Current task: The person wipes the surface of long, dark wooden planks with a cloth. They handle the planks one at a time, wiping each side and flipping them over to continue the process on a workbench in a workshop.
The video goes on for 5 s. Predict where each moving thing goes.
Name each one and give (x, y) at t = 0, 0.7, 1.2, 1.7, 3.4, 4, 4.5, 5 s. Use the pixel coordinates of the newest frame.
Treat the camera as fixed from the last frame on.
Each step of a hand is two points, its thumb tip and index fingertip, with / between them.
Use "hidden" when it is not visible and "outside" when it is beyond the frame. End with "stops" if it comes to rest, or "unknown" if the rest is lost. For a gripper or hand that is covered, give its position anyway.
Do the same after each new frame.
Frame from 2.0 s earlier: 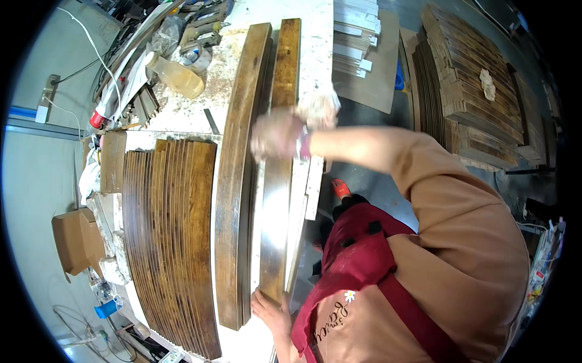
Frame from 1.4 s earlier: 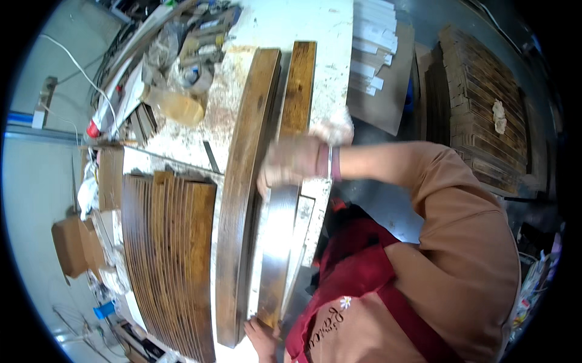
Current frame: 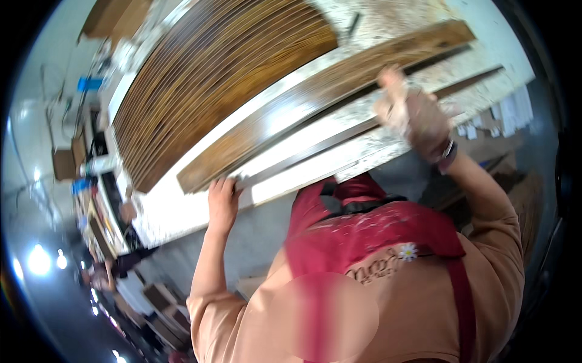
stained pale pink cloth: (397, 100) (233, 191) (413, 83) (424, 96) (283, 92) (482, 68) (450, 59) (464, 73)
long dark wooden plank: (350, 134) (362, 121) (343, 126) (339, 125) (243, 111) stops
long dark wooden plank: (314, 93) (314, 93) (314, 93) (314, 93) (314, 93) (314, 93) (337, 61) (366, 82)
stack of dark wooden planks: (316, 100) (316, 100) (316, 100) (316, 100) (316, 100) (316, 100) (340, 69) (368, 85)
left hand: (240, 193)/(235, 188) (243, 189)/(241, 184) (238, 197)/(225, 192) (275, 171)/(276, 164) (212, 187)/(195, 160) (182, 184)/(185, 182) (209, 151)/(211, 155) (204, 175)/(205, 176)
right hand: (395, 97)/(396, 78) (241, 191)/(237, 181) (432, 98)/(421, 74) (426, 103)/(416, 80) (264, 95)/(260, 83) (488, 49)/(490, 50) (447, 38)/(456, 31) (480, 54)/(484, 59)

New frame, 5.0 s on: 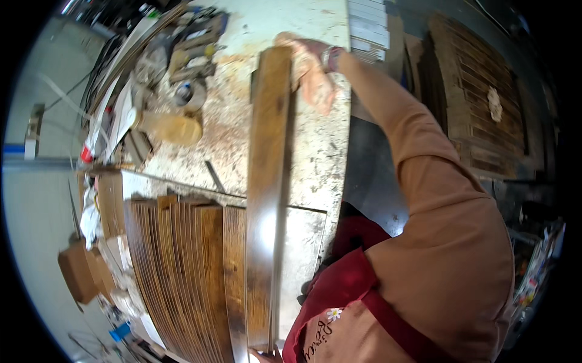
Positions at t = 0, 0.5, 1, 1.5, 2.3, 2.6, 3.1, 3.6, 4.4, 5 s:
stained pale pink cloth: (311, 77) (281, 106) (278, 81) (273, 65) (264, 177) (296, 87) (273, 150) (252, 228) (248, 293) (266, 251)
long dark wooden plank: (267, 191) (271, 150) stops
stack of dark wooden planks: (271, 191) (279, 151) stops
left hand: (254, 336)/(255, 334) (286, 295)/(245, 289) (284, 282)/(247, 278) (280, 276)/(244, 271) (280, 275)/(247, 272) (272, 267)/(238, 264) (279, 316)/(240, 310) (279, 327)/(247, 325) (282, 329)/(243, 333) (282, 333)/(252, 331)
right hand: (300, 47)/(307, 43) (263, 167)/(256, 157) (261, 111)/(256, 105) (248, 74)/(248, 66) (249, 227)/(245, 218) (261, 131)/(258, 120) (276, 172)/(275, 158) (259, 238)/(258, 229) (255, 314)/(248, 307) (251, 254)/(258, 233)

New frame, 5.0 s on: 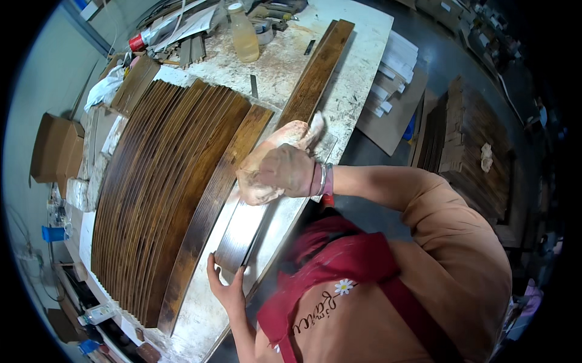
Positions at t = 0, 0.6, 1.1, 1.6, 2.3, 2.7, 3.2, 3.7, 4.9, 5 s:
stained pale pink cloth: (273, 154) (341, 101) (359, 119) (355, 70) (300, 180) (321, 136) (351, 69) (352, 57) (334, 89) (334, 57)
long dark wooden plank: (291, 123) (298, 109) (337, 136) (331, 156) (320, 151) (322, 163) (325, 146) hidden hidden hidden
left hand: (240, 271)/(208, 254) (252, 226)/(224, 201) (294, 234)/(299, 233) (288, 210)/(320, 224) (300, 175)/(325, 182) (280, 213)/(308, 228) (289, 270)/(291, 268) unknown
right hand: (262, 145)/(272, 137) (340, 94)/(337, 82) (364, 95)/(357, 95) (351, 74)/(348, 76) (314, 190)/(298, 177) (315, 147)/(309, 142) (330, 85)/(327, 91) (348, 51)/(354, 60) (327, 83)/(319, 89) (337, 52)/(333, 57)

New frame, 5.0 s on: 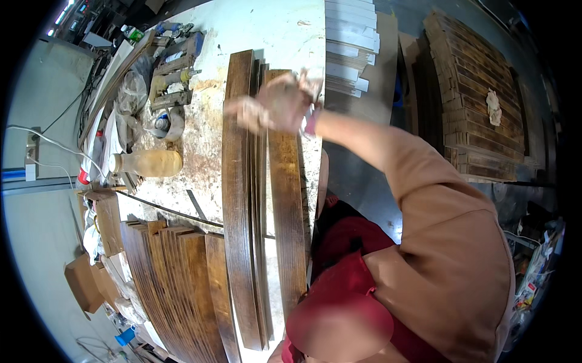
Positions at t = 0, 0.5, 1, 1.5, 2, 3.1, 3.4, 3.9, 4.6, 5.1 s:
stained pale pink cloth: (259, 111) (288, 51) (279, 108) (279, 83) (271, 121) (190, 262) (226, 263) stops
long dark wooden plank: hidden hidden hidden (298, 207) (297, 226) (291, 245) (295, 241) (299, 245) (297, 232) (292, 220)
thin metal scraper blade: (195, 204) (195, 204) (195, 204) (195, 204) (195, 204) (195, 204) (195, 204) (185, 194) (171, 180) (288, 183)
right hand: (254, 118)/(254, 124) (277, 66)/(285, 65) (262, 86)/(279, 94) (268, 101)/(283, 99) (265, 134)/(271, 130) (201, 283)/(199, 266) (187, 217)/(183, 214) (205, 201)/(204, 198) (179, 180)/(181, 174) (298, 177)/(295, 174)

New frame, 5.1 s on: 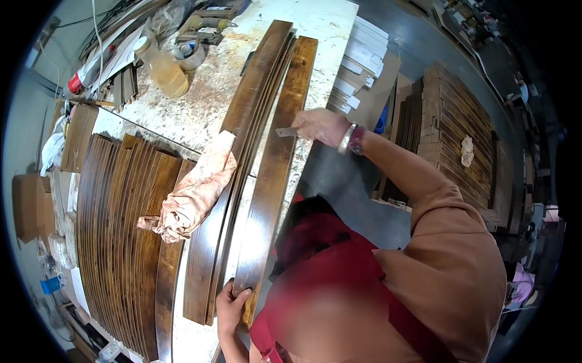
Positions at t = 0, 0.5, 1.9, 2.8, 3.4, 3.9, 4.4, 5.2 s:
long dark wooden plank: (274, 177) (270, 187) (281, 164) (283, 155) (281, 163) (281, 168) (274, 174) (250, 235)
thin metal scraper blade: (287, 132) hidden (305, 48) (318, 42) (290, 92) (284, 102) (277, 115) hidden
left hand: (250, 290)/(245, 283) (248, 290)/(243, 284) (245, 292)/(241, 291) (247, 291)/(238, 286) (243, 291)/(237, 299) (240, 290)/(238, 296) (235, 278)/(228, 275) (247, 302)/(218, 298)
right hand: (299, 128)/(294, 129) (280, 174)/(280, 172) (319, 49)/(316, 51) (323, 48)/(326, 49) (300, 86)/(292, 86) (295, 137)/(289, 136) (289, 119)/(289, 120) (256, 257)/(251, 254)

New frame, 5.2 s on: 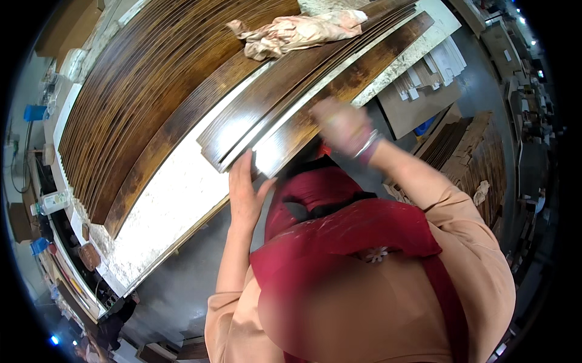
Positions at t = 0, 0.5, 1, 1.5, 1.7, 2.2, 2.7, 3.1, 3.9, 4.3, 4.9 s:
long dark wooden plank: (332, 95) (330, 97) (332, 98) (332, 99) (341, 89) (344, 104) (359, 98) (344, 94) (360, 81) (349, 91) (341, 48)
thin metal scraper blade: hidden hidden (265, 169) (276, 162) (298, 148) (358, 119) hidden hidden (406, 62) (395, 52) (391, 27)
left hand: (269, 179)/(248, 150) (270, 175)/(235, 147) (271, 176)/(235, 149) (272, 175)/(241, 148) (271, 175)/(259, 152) (266, 166)/(277, 170) (275, 180)/(279, 174) (247, 207)/(249, 204) (219, 227)/(225, 224) (214, 235)/(212, 229) (290, 169)/(268, 110)
right hand: (327, 118)/(321, 115) (296, 148)/(295, 145) (287, 165)/(285, 161) (291, 161)/(284, 153) (311, 151)/(309, 143) (355, 124)/(354, 124) (334, 122)/(332, 115) (354, 91)/(350, 91) (407, 57)/(403, 61) (398, 52)/(391, 49) (393, 24)/(381, 30)

